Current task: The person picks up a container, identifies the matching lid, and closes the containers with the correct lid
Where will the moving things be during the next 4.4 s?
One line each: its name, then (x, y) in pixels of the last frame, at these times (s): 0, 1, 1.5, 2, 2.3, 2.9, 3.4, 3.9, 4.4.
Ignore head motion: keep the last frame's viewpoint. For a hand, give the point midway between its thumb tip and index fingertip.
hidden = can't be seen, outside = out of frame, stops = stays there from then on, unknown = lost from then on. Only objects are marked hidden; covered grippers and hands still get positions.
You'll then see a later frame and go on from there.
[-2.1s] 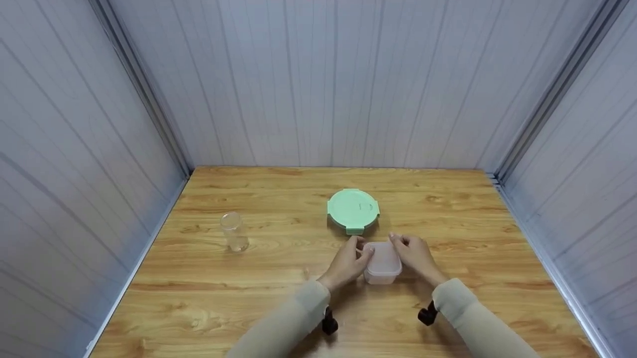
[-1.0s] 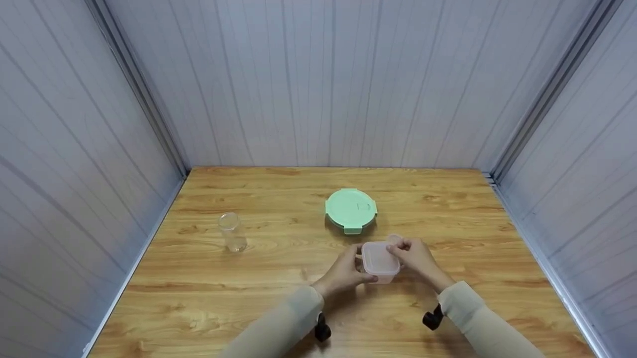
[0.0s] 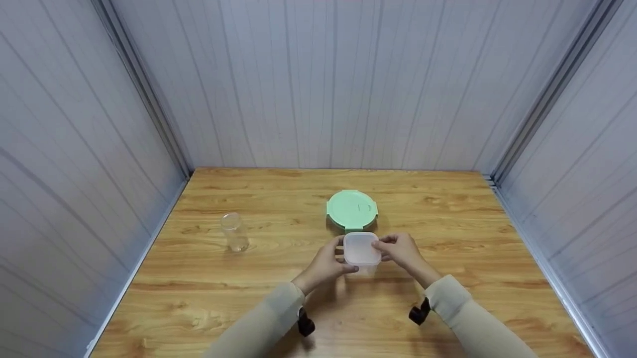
translucent square lidded container: (362, 252) (334, 243) (324, 238) (316, 234) (310, 233) (305, 234) stops
left hand: (352, 250) (323, 244) (313, 241) (304, 236) (300, 235) (295, 230) (294, 231) (287, 229) (284, 226)
right hand: (370, 242) (345, 237) (336, 236) (326, 233) (320, 232) (315, 232) stops

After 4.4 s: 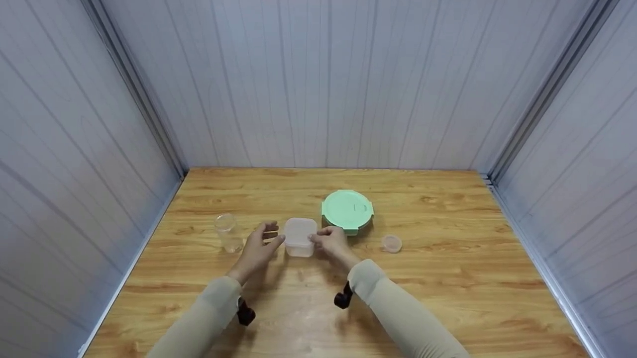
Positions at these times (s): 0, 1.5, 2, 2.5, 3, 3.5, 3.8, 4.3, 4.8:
left hand: (278, 227) (236, 205) (229, 209) (223, 213) (222, 220) (223, 224) (226, 227) stops

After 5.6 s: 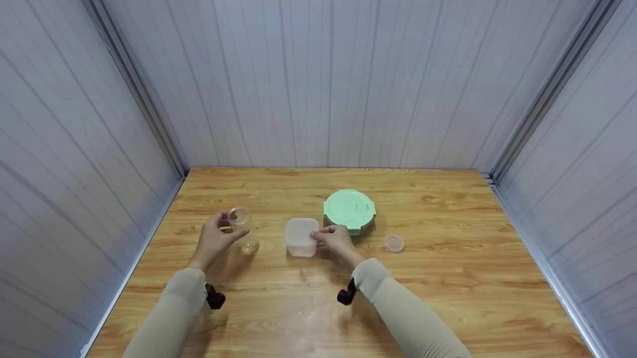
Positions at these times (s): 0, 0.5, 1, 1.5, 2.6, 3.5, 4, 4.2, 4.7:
clear cylindrical jar: (244, 230) (248, 224) (256, 220) (267, 221) (300, 229) (324, 237) (332, 240) (334, 241) (342, 247)
left hand: (240, 222) (244, 217) (254, 215) (264, 217) (297, 225) (322, 232) (331, 234) (334, 236) (343, 241)
right hand: (311, 232) (315, 231) (319, 229) (320, 229) (324, 236) (331, 243) (336, 244) (339, 246) (347, 252)

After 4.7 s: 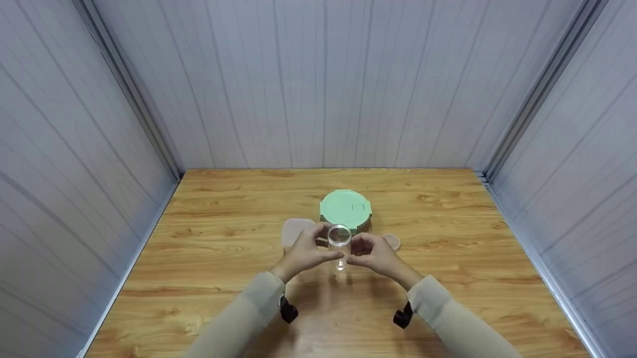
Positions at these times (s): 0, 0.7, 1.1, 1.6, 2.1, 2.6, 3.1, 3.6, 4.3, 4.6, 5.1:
clear cylindrical jar: (339, 247) (347, 258) (348, 262) stops
left hand: (340, 241) (348, 251) (349, 255) (348, 260) stops
right hand: (344, 251) (350, 261) (352, 267) (352, 268) (351, 268) (364, 252) (378, 239) (386, 239) stops

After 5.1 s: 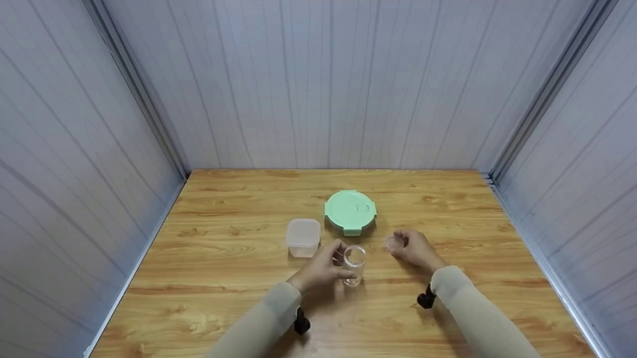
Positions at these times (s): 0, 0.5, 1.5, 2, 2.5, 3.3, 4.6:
small round translucent lid: (394, 244) (396, 243) (394, 241) (391, 242) (385, 243) (375, 242) (356, 251)
right hand: (390, 240) (393, 238) (390, 240) (386, 240) (380, 242) (368, 241) (351, 252)

